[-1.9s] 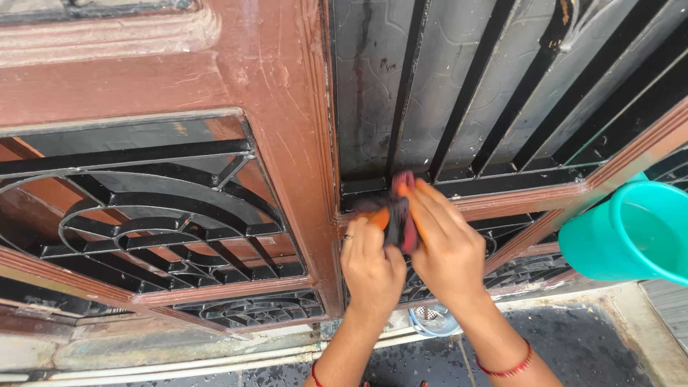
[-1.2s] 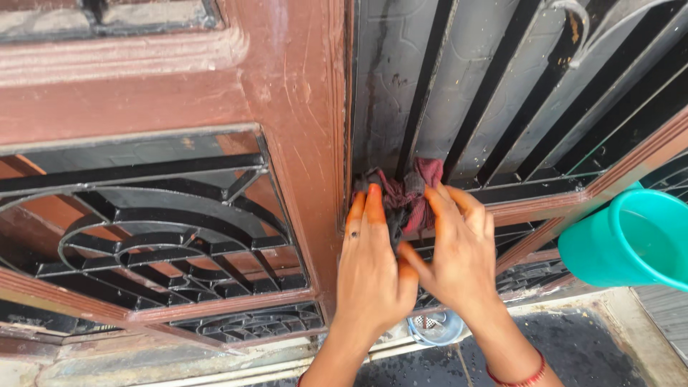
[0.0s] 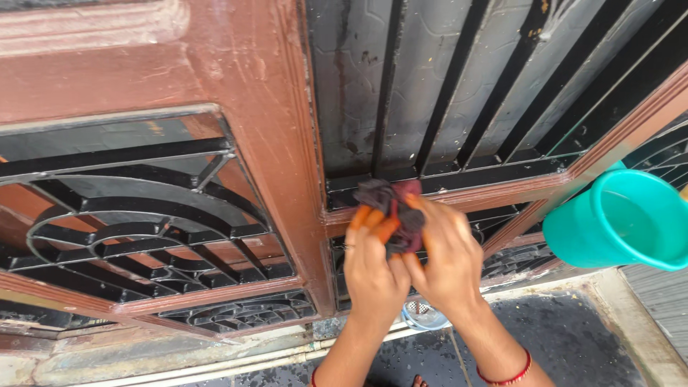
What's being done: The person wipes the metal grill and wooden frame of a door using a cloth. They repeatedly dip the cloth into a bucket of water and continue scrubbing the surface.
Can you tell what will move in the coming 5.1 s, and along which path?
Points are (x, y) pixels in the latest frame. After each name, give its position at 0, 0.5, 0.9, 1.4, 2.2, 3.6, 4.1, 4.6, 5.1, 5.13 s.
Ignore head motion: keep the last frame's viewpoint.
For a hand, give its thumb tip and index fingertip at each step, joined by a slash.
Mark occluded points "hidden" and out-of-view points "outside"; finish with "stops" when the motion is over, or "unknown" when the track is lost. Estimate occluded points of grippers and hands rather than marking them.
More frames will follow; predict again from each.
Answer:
maroon and grey cleaning cloth: (393, 209) (426, 178) (426, 182) (494, 183) (486, 191) (506, 200) (555, 182) (548, 197) (485, 205) (474, 205)
left hand: (393, 243)/(392, 217) (431, 204)/(419, 161) (426, 200)/(418, 158) (478, 217)/(475, 181) (484, 224)/(480, 191) (499, 229)/(502, 204) (554, 200)/(549, 161) (541, 231)/(552, 199) (464, 215)/(470, 192) (452, 216)/(458, 194)
right hand: (406, 238)/(415, 194) (441, 201)/(441, 161) (440, 197)/(439, 159) (510, 210)/(519, 170) (499, 218)/(500, 186) (512, 224)/(515, 196) (564, 194)/(569, 156) (550, 220)/(567, 195) (483, 224)/(502, 186) (471, 224)/(489, 187)

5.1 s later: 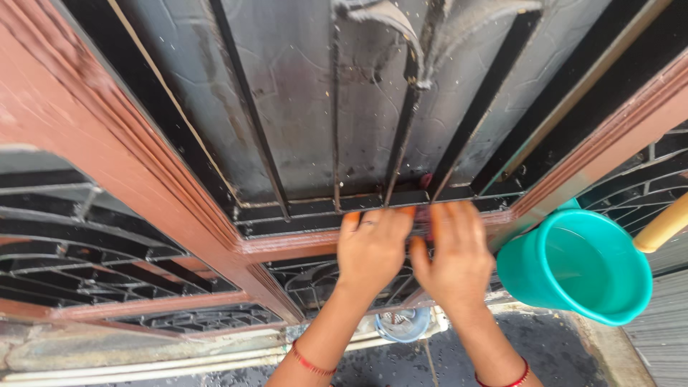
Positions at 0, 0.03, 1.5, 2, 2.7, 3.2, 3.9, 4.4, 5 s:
maroon and grey cleaning cloth: (421, 218) (410, 218) (477, 211) (366, 225) (301, 229) (399, 224) (462, 220) (332, 231) (283, 252)
left hand: (403, 228)/(410, 205) (391, 228)/(397, 206) (465, 236)/(460, 198) (363, 255)/(351, 215) (308, 262)/(293, 227) (402, 252)/(383, 209) (459, 249)/(451, 210) (336, 262)/(325, 230) (285, 287)/(273, 265)
right hand: (419, 237)/(436, 201) (407, 237)/(423, 201) (476, 224)/(482, 194) (375, 241)/(370, 208) (309, 245)/(300, 214) (404, 240)/(401, 207) (466, 234)/(462, 203) (346, 251)/(331, 219) (290, 278)/(273, 258)

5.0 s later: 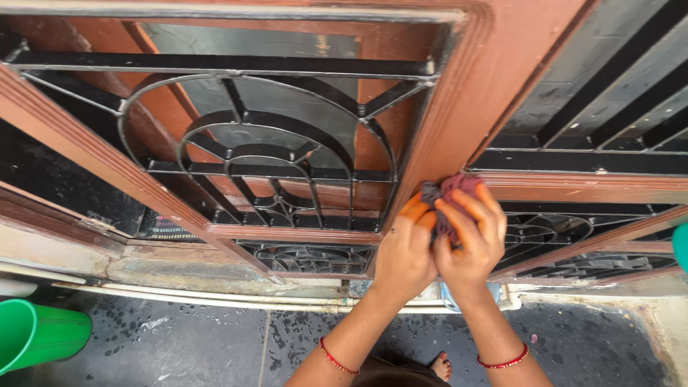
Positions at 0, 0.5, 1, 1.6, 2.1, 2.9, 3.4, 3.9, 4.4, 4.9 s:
maroon and grey cleaning cloth: (445, 199) (363, 199) (359, 220) (355, 199) (350, 221) (357, 202) (354, 212) (354, 234) (329, 213) (325, 202)
left hand: (437, 235)/(435, 210) (362, 225)/(345, 195) (357, 241)/(350, 209) (356, 213)/(348, 182) (345, 234)/(349, 207) (354, 214)/(356, 190) (350, 231)/(354, 206) (350, 252)/(347, 229) (322, 227)/(316, 198) (308, 222)/(305, 194)
right hand: (448, 227)/(441, 203) (365, 221)/(354, 202) (361, 237)/(359, 219) (363, 212)/(362, 199) (355, 233)/(355, 224) (362, 215)/(364, 208) (361, 230)/(359, 223) (360, 253)/(358, 247) (330, 226)/(336, 199) (326, 226)/(324, 201)

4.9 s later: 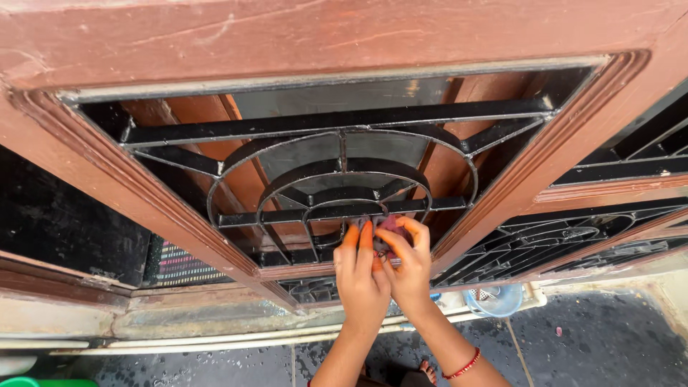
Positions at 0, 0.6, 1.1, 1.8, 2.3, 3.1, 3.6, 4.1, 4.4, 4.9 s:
maroon and grey cleaning cloth: (385, 232) (383, 233) (375, 254) (378, 259) (355, 258) (334, 249) (323, 244) (319, 231) (325, 237) (327, 251)
left hand: (372, 256)/(368, 227) (378, 254)/(365, 224) (366, 272)/(370, 248) (370, 279)/(373, 250) (356, 272)/(349, 252) (345, 279)/(336, 263) (326, 261)/(316, 235) (319, 240)/(314, 217) (324, 256)/(324, 239) (331, 270)/(321, 252)
right hand: (386, 256)/(383, 231) (389, 248)/(394, 230) (380, 267)/(379, 253) (379, 275)/(380, 260) (360, 269)/(363, 249) (342, 273)/(342, 262) (328, 260)/(322, 247) (321, 249)/(317, 233) (325, 261)/(317, 249) (336, 273)/(329, 256)

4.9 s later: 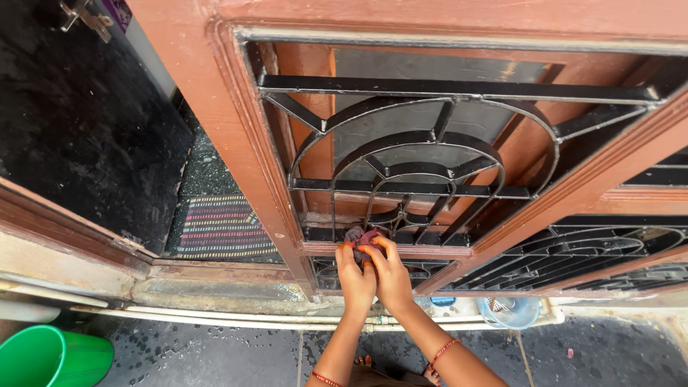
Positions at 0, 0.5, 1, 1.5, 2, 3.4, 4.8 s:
maroon and grey cleaning cloth: (362, 241) (357, 234) (333, 232) (335, 226) (331, 232) (302, 210) (319, 225)
left hand: (365, 260)/(356, 241) (365, 243)/(362, 226) (330, 249)/(326, 234) (338, 238)/(335, 224) (338, 257)/(330, 235) (301, 232)/(299, 225) (305, 258)/(306, 245)
right hand: (369, 263)/(365, 246) (368, 259)/(370, 241) (353, 261)/(348, 243) (343, 244)/(344, 220) (351, 266)/(342, 232) (315, 245)/(315, 216) (315, 248)/(319, 215)

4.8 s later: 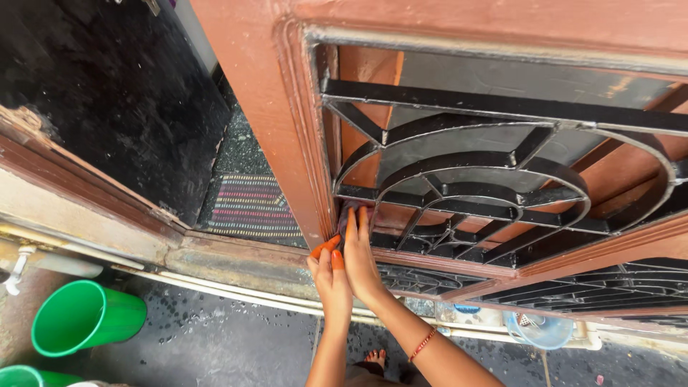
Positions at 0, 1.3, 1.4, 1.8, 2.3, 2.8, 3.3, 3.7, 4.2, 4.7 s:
maroon and grey cleaning cloth: (351, 219) (344, 220) (344, 232) (385, 251) (372, 211) (363, 213) (426, 267) (395, 236) (388, 245) (402, 248)
left hand: (334, 252)/(336, 239) (337, 256)/(341, 248) (340, 262)/(340, 258) (378, 274)/(366, 260) (371, 225)/(365, 217) (372, 233)/(366, 223) (426, 294)/(417, 278) (400, 251)/(392, 239) (395, 258)/(387, 238) (402, 268)/(396, 255)
right hand: (344, 242)/(353, 209) (348, 244)/(353, 222) (345, 258)/(353, 243) (383, 276)/(393, 251) (364, 239)/(376, 213) (357, 234)/(368, 213) (420, 277)/(430, 258) (393, 261)/(400, 251) (391, 262)/(397, 252) (407, 257)/(408, 240)

